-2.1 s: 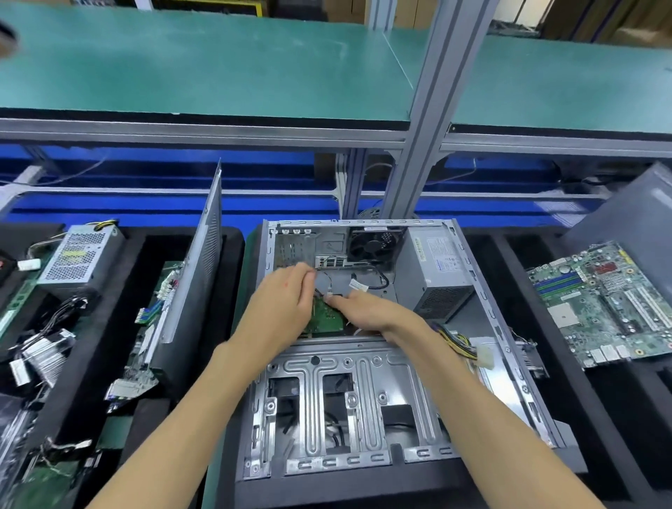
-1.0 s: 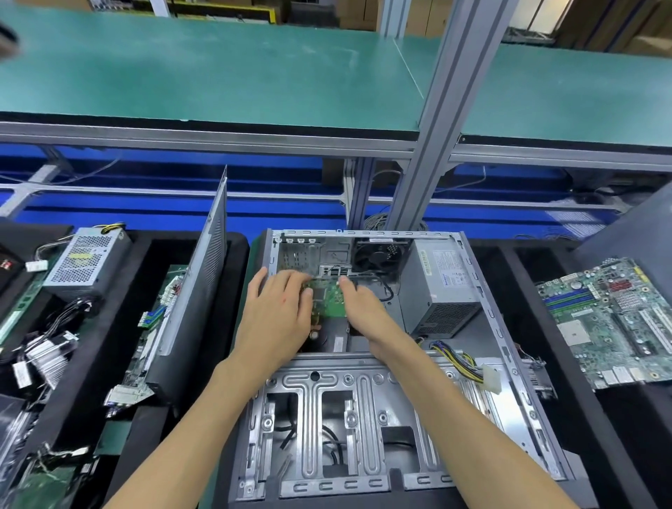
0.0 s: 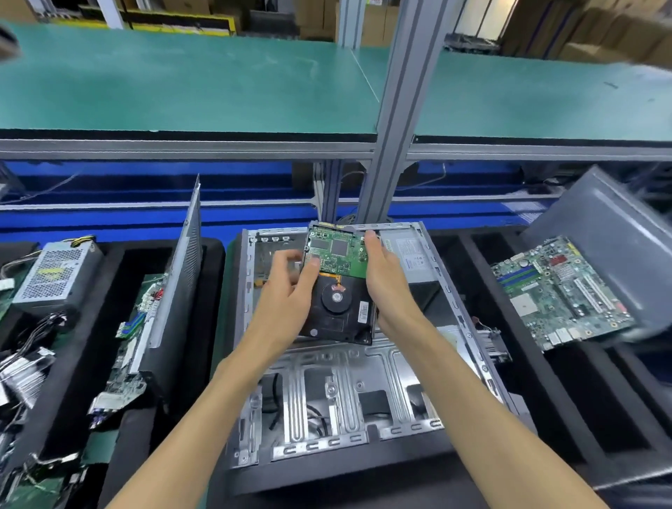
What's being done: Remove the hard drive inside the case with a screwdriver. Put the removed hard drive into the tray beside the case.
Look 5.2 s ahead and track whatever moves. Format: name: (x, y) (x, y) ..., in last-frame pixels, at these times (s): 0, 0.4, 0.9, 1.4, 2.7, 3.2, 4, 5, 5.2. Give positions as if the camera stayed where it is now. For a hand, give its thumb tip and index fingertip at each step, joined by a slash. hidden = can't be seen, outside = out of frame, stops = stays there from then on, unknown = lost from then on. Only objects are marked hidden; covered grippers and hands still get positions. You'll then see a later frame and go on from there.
hard drive with green circuit board: (338, 283) (479, 302) (647, 374) (660, 388) (577, 374) (590, 373) stops
open metal computer case: (357, 346) (357, 346) (357, 346) (357, 346) (357, 346) (357, 346) (357, 346) (346, 335) (347, 334)
left hand: (314, 258)/(313, 257) (469, 272)/(461, 267) (630, 332)/(621, 325) (624, 367)/(622, 363) (582, 369)/(586, 376) (596, 361)/(602, 364) (512, 314)/(517, 304) (258, 317)/(247, 308) (260, 316)/(247, 307)
right hand: (367, 228)/(356, 243) (535, 249)/(500, 257) outside outside (608, 378)/(610, 370) (621, 374)/(626, 361) (526, 310)/(522, 282) (436, 320)/(469, 301) (435, 321)/(467, 300)

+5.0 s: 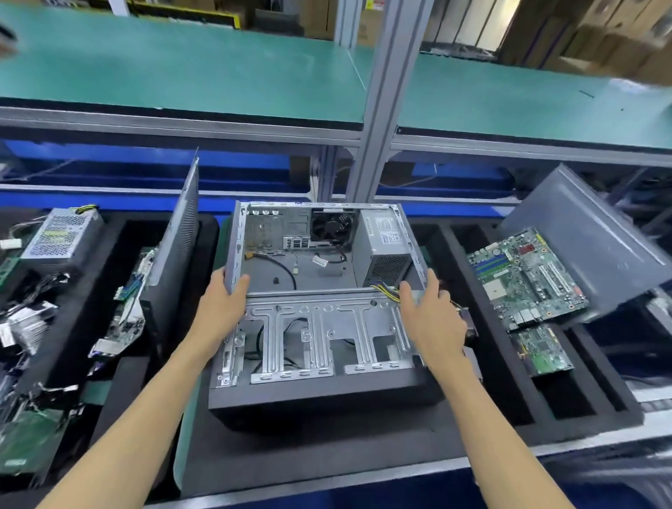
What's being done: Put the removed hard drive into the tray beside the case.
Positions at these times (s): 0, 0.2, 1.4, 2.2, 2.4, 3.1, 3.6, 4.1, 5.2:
open metal computer case: (326, 299) (325, 299) (326, 299) (332, 293) (329, 296) (319, 307) (314, 297) (311, 289) (319, 281)
left hand: (245, 273)/(236, 268) (247, 273)/(236, 267) (235, 318)/(213, 294) (250, 269)/(242, 247) (240, 279)/(216, 259) (261, 311)/(209, 314) (245, 281)/(199, 274) (228, 239)/(194, 219) (283, 294)/(248, 266)
right hand: (403, 283)/(435, 271) (402, 284)/(433, 270) (409, 252)/(413, 264) (428, 268)/(454, 268) (424, 241)/(455, 220) (420, 220)/(420, 214) (427, 223)/(434, 226) (421, 237)/(443, 246) (419, 240)/(429, 253)

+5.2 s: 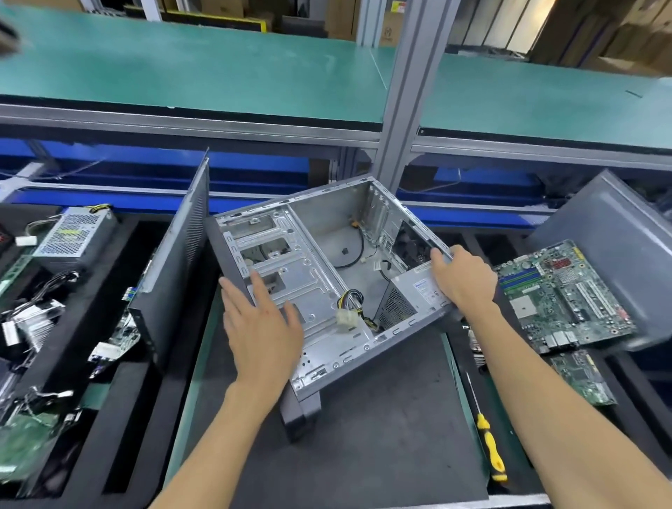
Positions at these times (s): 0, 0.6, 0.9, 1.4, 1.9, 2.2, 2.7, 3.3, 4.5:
open metal computer case: (331, 289) (350, 280) (351, 275) (358, 278) (355, 275) (353, 275) (341, 277) (340, 280) (344, 285)
left hand: (287, 306)/(251, 274) (271, 263)/(271, 232) (277, 250)/(282, 220) (305, 294)/(289, 274) (299, 285)/(296, 274) (288, 274)/(287, 264) (259, 257)/(269, 253) (268, 287)/(231, 294) (267, 285)/(251, 273)
right hand: (440, 250)/(450, 265) (464, 284)/(477, 293) (460, 297)/(478, 296) (457, 266)/(484, 260) (454, 281)/(461, 287) (450, 293)/(461, 303) (432, 294)/(451, 318) (426, 227)/(450, 212) (450, 266)/(459, 275)

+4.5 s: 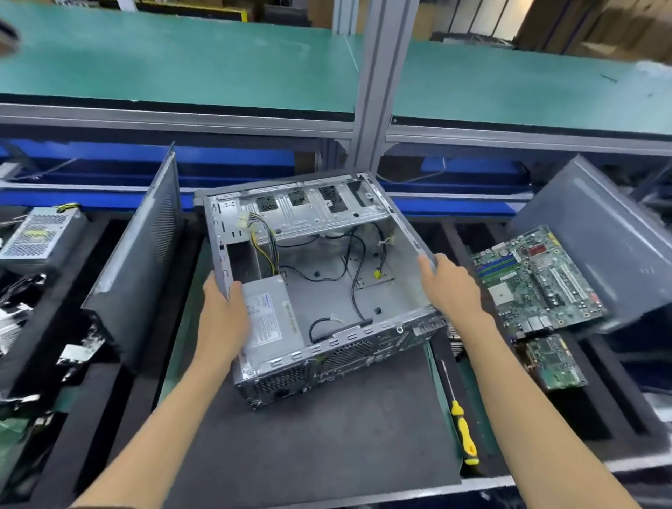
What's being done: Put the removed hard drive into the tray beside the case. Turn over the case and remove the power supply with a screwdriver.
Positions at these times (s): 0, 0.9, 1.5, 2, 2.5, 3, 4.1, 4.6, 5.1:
yellow-handled screwdriver: (459, 416) (459, 416) (459, 416) (461, 412) (448, 375) (253, 353) (157, 418) (163, 414) (168, 411)
left hand: (234, 281)/(220, 269) (218, 273)/(214, 241) (326, 282)/(340, 276) (405, 375)/(426, 378) (429, 410)/(425, 384) (261, 360)/(263, 362) (157, 418)/(167, 433) (164, 415)/(174, 428) (167, 411)/(184, 430)
right hand: (422, 256)/(432, 264) (407, 268)/(417, 241) (469, 315)/(462, 315) (456, 421)/(462, 408) (432, 382)/(451, 368) (271, 334)/(266, 341) (209, 277)/(229, 250) (210, 276)/(228, 250) (211, 276)/(227, 256)

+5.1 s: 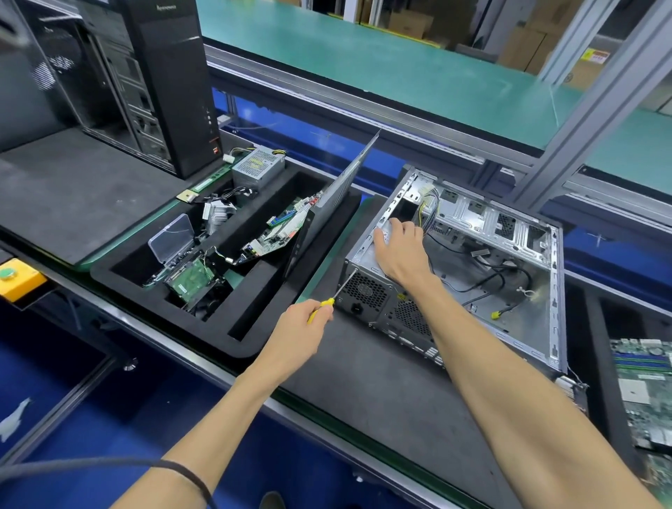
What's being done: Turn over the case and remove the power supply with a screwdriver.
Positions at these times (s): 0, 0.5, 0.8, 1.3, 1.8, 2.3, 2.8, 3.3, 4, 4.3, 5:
left hand: (326, 303)/(328, 323) (329, 303)/(332, 313) (328, 303)/(334, 322) (338, 299)/(333, 321) (340, 303)/(330, 322) (331, 300)/(346, 327) (340, 301)/(340, 322) (339, 310)/(328, 310) (342, 308)/(341, 312) (340, 302)/(335, 324) (334, 308)/(335, 322)

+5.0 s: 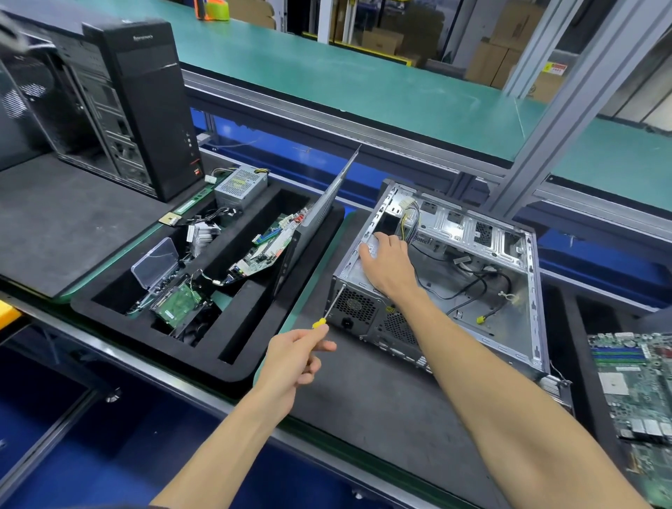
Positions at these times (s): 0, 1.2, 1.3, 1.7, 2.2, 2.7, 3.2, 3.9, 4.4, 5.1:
left hand: (324, 326)/(326, 340) (324, 318)/(319, 334) (329, 324)/(312, 332) (329, 322)/(315, 334) (328, 324)/(309, 334) (329, 323)/(309, 334) (326, 324)/(312, 334) (311, 316)/(325, 341) (312, 315)/(325, 340) (320, 319)/(334, 341)
right hand: (365, 244)/(376, 233) (365, 244)/(376, 233) (364, 244)/(376, 233) (365, 244)/(376, 234) (365, 244)/(376, 232) (365, 243)/(376, 232) (365, 244)/(376, 233) (365, 244)/(375, 233) (361, 272)/(357, 292) (342, 287)/(334, 290)

